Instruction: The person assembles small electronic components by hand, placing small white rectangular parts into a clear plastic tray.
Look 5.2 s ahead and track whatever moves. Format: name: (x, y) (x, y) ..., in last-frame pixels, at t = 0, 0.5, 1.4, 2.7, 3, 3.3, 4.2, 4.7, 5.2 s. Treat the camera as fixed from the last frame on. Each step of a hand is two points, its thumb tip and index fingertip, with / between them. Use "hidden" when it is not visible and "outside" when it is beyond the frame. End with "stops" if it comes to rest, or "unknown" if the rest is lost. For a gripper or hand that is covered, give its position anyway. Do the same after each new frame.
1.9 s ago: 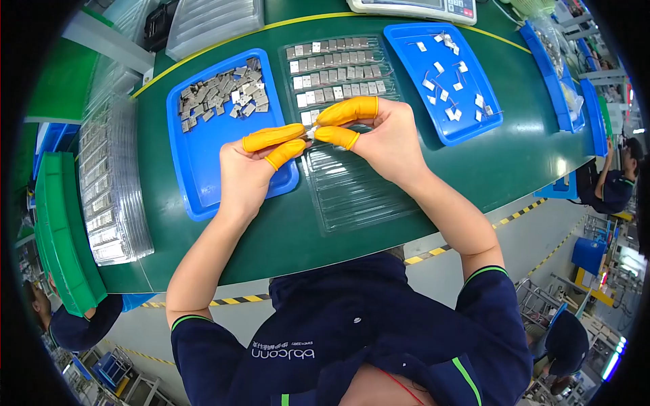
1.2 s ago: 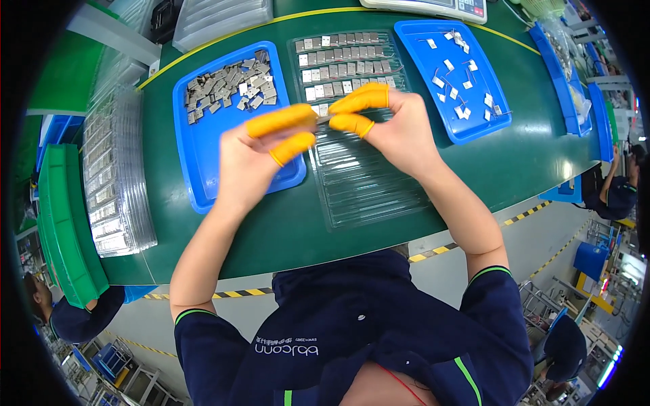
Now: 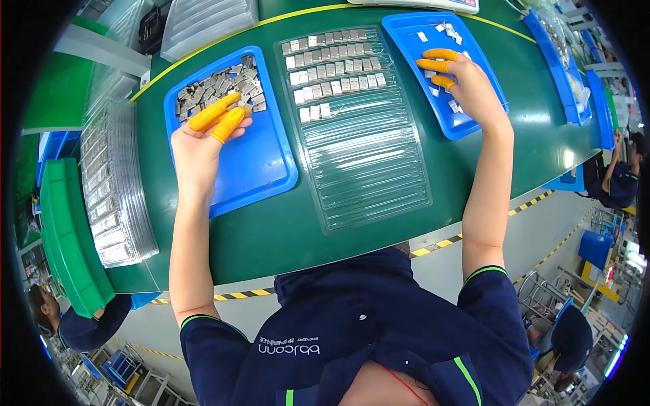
metal connector shell: (242, 103) (248, 106) (294, 128) (331, 128) (331, 128) (346, 87) (337, 102) (333, 109) (333, 109)
white insert with wires: hidden (431, 72) (351, 88) (341, 125) hidden hidden hidden hidden hidden
left hand: (235, 114)/(232, 98) (241, 118)/(249, 108) (282, 133)/(281, 115) (311, 128)/(316, 108) (319, 130)/(322, 114) (295, 106)/(299, 84) (317, 155)/(317, 112) (220, 125)/(207, 108) (232, 124)/(221, 112)
right hand: (444, 77)/(433, 62) (435, 80)/(431, 66) (358, 95)/(361, 78) (348, 128)/(334, 105) (339, 130)/(332, 111) (359, 96)/(359, 82) (345, 118)/(346, 108) (433, 60)/(441, 51) (429, 51)/(434, 38)

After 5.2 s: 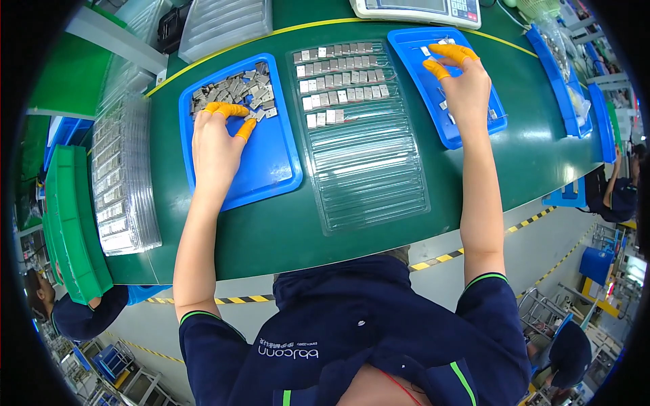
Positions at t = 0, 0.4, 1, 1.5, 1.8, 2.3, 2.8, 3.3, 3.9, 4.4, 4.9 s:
metal connector shell: hidden (265, 109) (316, 133) (322, 131) (325, 132) (329, 134) (339, 153) (358, 93) (349, 114) stops
white insert with wires: hidden (372, 85) (329, 132) (333, 123) (335, 125) (338, 130) hidden hidden hidden hidden hidden
left hand: (244, 125)/(234, 113) (258, 120)/(255, 99) (312, 137)/(313, 120) (314, 141)/(312, 126) (317, 142)/(316, 126) (319, 143)/(319, 127) (326, 158)/(330, 142) (300, 130)/(300, 97) (337, 163)/(336, 123) (319, 142)/(324, 111) (259, 129)/(255, 115)
right hand: (433, 66)/(439, 53) (381, 92)/(383, 77) (340, 142)/(337, 122) (346, 131)/(343, 111) (347, 131)/(345, 111) (347, 141)/(343, 123) (351, 153)/(340, 142) (374, 105)/(379, 90) (366, 125)/(366, 115) (397, 89)/(399, 74) (457, 103)/(456, 84)

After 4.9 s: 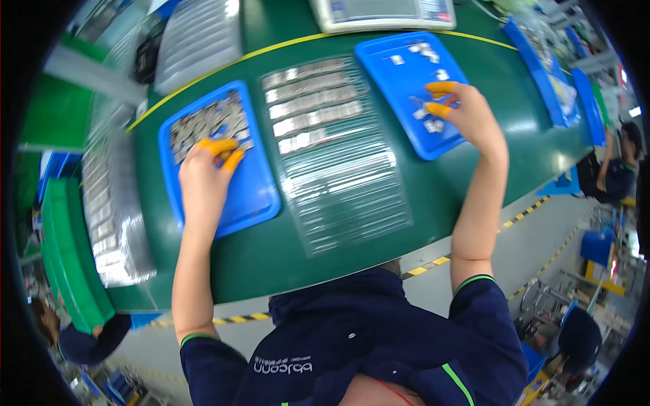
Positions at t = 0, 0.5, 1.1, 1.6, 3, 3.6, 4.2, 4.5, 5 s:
metal connector shell: hidden hidden (270, 155) (281, 151) (289, 170) (291, 170) (350, 152) (350, 152) (345, 147)
white insert with wires: hidden hidden hidden (356, 115) (295, 168) hidden hidden hidden hidden
left hand: (238, 156)/(232, 142) (230, 160)/(223, 145) (259, 160)/(255, 147) (270, 159)/(268, 144) (281, 178)/(276, 164) (293, 186)/(292, 169) (286, 177)/(284, 159) (290, 180)/(290, 163) (295, 179)/(294, 162)
right hand: (435, 108)/(432, 89) (427, 117)/(426, 101) (436, 91)/(433, 79) (353, 120)/(350, 102) (300, 168)/(298, 151) (305, 185)/(299, 169) (367, 131)/(364, 115) (377, 140)/(353, 135) (368, 140)/(360, 134)

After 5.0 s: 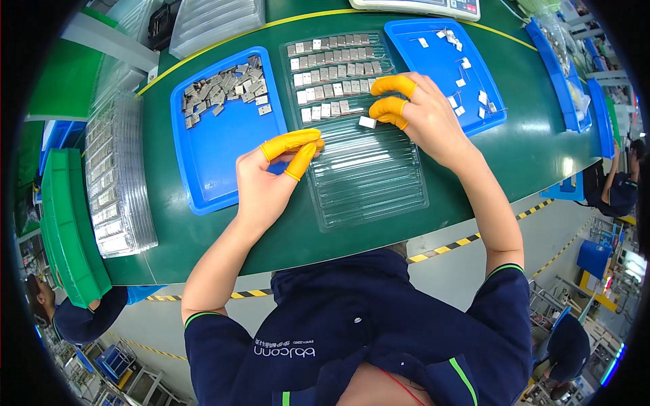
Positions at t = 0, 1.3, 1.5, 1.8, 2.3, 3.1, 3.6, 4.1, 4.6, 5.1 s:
metal connector shell: (367, 122) (350, 104) stops
metal connector shell: hidden hidden hidden hidden hidden (249, 97) (296, 123) (311, 128) (313, 132) (331, 183)
white insert with wires: hidden hidden hidden hidden (433, 96) (378, 103) (320, 116) (322, 125) (325, 128) (340, 183)
left hand: (312, 151)/(312, 133) (287, 134)/(304, 130) (261, 125)/(279, 121) (221, 110)/(229, 98) (262, 118)/(254, 102) (241, 105)/(240, 92) (293, 135)/(288, 114) (304, 141)/(299, 122) (306, 144)/(303, 125) (321, 195)/(323, 175)
right hand: (389, 118)/(382, 111) (375, 108)/(369, 96) (380, 109)/(374, 101) (379, 108)/(375, 97) (443, 100)/(445, 88) (420, 69)/(419, 51) (332, 122)/(329, 101) (335, 131)/(334, 109) (338, 132)/(338, 112) (340, 193)/(327, 167)

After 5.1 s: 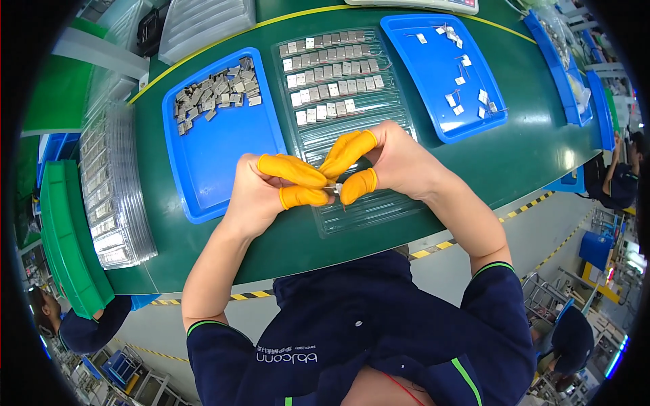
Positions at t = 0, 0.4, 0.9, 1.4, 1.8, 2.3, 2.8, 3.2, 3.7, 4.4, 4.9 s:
metal connector shell: (329, 189) (331, 165) (350, 129) (364, 102) stops
metal connector shell: hidden hidden hidden hidden hidden (251, 121) (280, 127) (276, 125) (278, 125) (287, 136) (298, 166)
white insert with wires: hidden hidden hidden hidden hidden hidden hidden hidden (452, 48) (297, 133) (307, 167)
left hand: (320, 201)/(321, 180) (321, 180)/(322, 157) (231, 114)/(226, 99) (235, 108)/(224, 98) (232, 113)/(222, 105) (245, 131)/(241, 111) (268, 135)/(273, 118) (263, 133)/(268, 115) (265, 132)/(266, 114) (279, 146)/(275, 126) (289, 172)/(289, 155)
right hand: (339, 199)/(324, 172) (340, 173)/(336, 155) (384, 110)/(378, 99) (391, 107)/(389, 95) (381, 110)/(377, 97) (453, 94)/(448, 78) (457, 93)/(461, 83) (458, 54)/(464, 50) (453, 56)/(465, 48) (312, 134)/(309, 117) (313, 172)/(306, 156)

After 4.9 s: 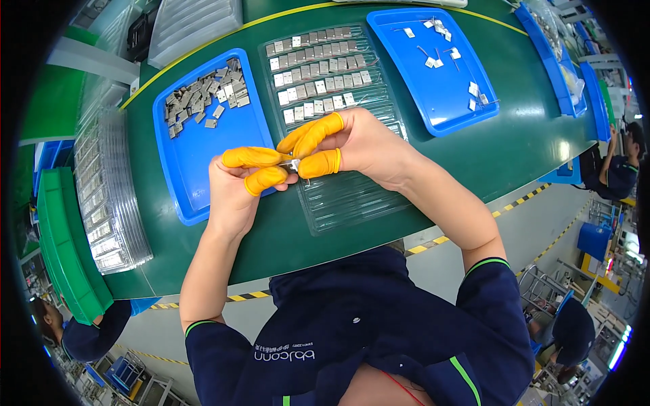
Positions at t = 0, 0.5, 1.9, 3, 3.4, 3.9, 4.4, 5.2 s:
metal connector shell: (287, 164) (309, 136) (360, 98) stops
metal connector shell: hidden hidden hidden hidden hidden (291, 127) (296, 142) (319, 194)
white insert with wires: hidden hidden hidden hidden hidden (317, 115) (311, 137) (329, 196)
left hand: (278, 170)/(278, 154) (294, 158)/(289, 136) (191, 118)/(185, 103) (223, 119)/(215, 107) (236, 118)/(234, 101) (282, 136)/(281, 120) (290, 151)/(286, 136) (308, 201)/(308, 180)
right hand: (302, 170)/(294, 154) (325, 146)/(322, 126) (432, 43)/(431, 21) (421, 74)/(421, 60) (437, 58)/(440, 50) (330, 123)/(320, 104) (328, 141)/(326, 127) (328, 215)/(315, 179)

